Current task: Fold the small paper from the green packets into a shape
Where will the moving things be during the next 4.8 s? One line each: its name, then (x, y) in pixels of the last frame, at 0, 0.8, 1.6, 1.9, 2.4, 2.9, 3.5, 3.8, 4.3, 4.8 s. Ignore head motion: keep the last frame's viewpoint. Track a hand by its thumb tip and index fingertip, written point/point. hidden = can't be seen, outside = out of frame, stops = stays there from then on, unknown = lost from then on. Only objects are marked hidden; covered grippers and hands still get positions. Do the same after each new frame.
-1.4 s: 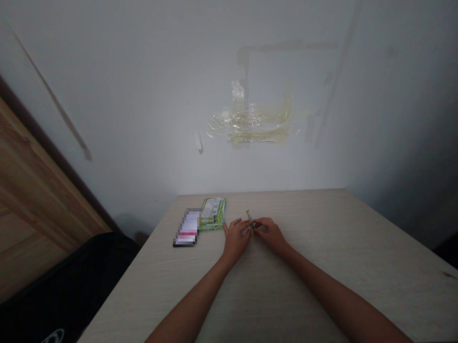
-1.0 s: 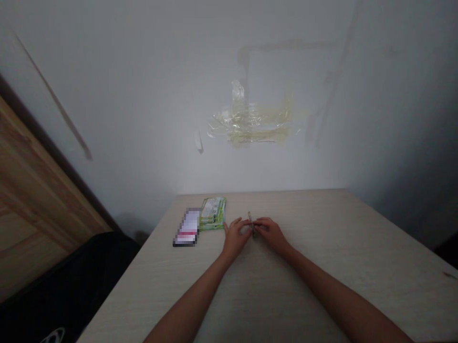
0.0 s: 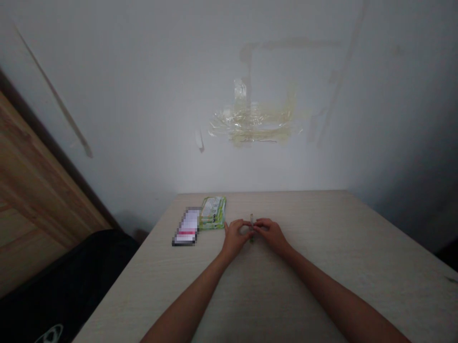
left hand: (252, 232)/(251, 225) (247, 229)/(249, 223) (243, 234)/(246, 231) (242, 235)/(244, 233) (249, 235)/(245, 233) (251, 234)/(250, 230) (253, 236)/(250, 229) (252, 237)/(248, 226) (251, 234)/(248, 226) (249, 232)/(243, 226)

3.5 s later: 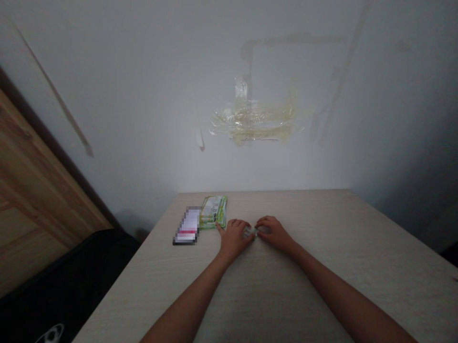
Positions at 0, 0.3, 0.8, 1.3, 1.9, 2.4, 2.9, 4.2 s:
right hand: (260, 233)/(256, 228) (259, 231)/(255, 227) (259, 231)/(256, 226) (258, 230)/(254, 225) (256, 227)/(254, 225) (253, 222)/(254, 222) (261, 227)/(258, 226) (258, 228)/(255, 225)

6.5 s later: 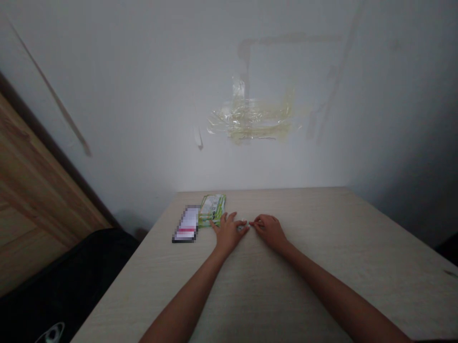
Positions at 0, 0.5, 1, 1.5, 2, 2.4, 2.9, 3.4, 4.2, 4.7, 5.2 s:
right hand: (255, 224)/(256, 224) (253, 224)/(253, 225) (256, 221)/(254, 223) (260, 221)/(257, 221) (258, 221)/(257, 222) (256, 227)/(251, 225) (254, 233)/(246, 229) (254, 235)/(244, 232) (254, 229)/(249, 227) stops

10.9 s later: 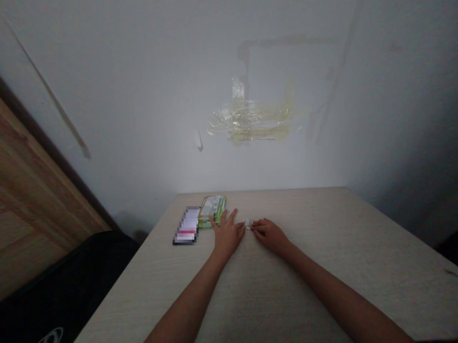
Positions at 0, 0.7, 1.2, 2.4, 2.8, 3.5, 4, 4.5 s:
left hand: (245, 228)/(246, 223) (243, 229)/(243, 223) (243, 230)/(243, 227) (245, 224)/(244, 218) (245, 226)/(244, 223) (246, 227)/(245, 221) (246, 230)/(247, 227) (248, 232)/(248, 233)

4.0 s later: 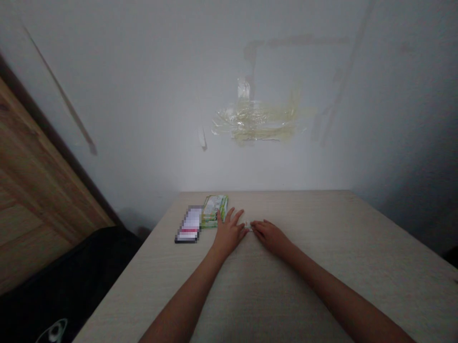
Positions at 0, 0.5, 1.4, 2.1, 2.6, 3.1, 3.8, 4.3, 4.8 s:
right hand: (255, 231)/(249, 228) (255, 232)/(248, 228) (255, 232)/(250, 230) (257, 231)/(252, 228) (257, 231)/(252, 225) (260, 227)/(259, 228) (261, 232)/(254, 226) (257, 233)/(254, 230) (256, 232)/(255, 232)

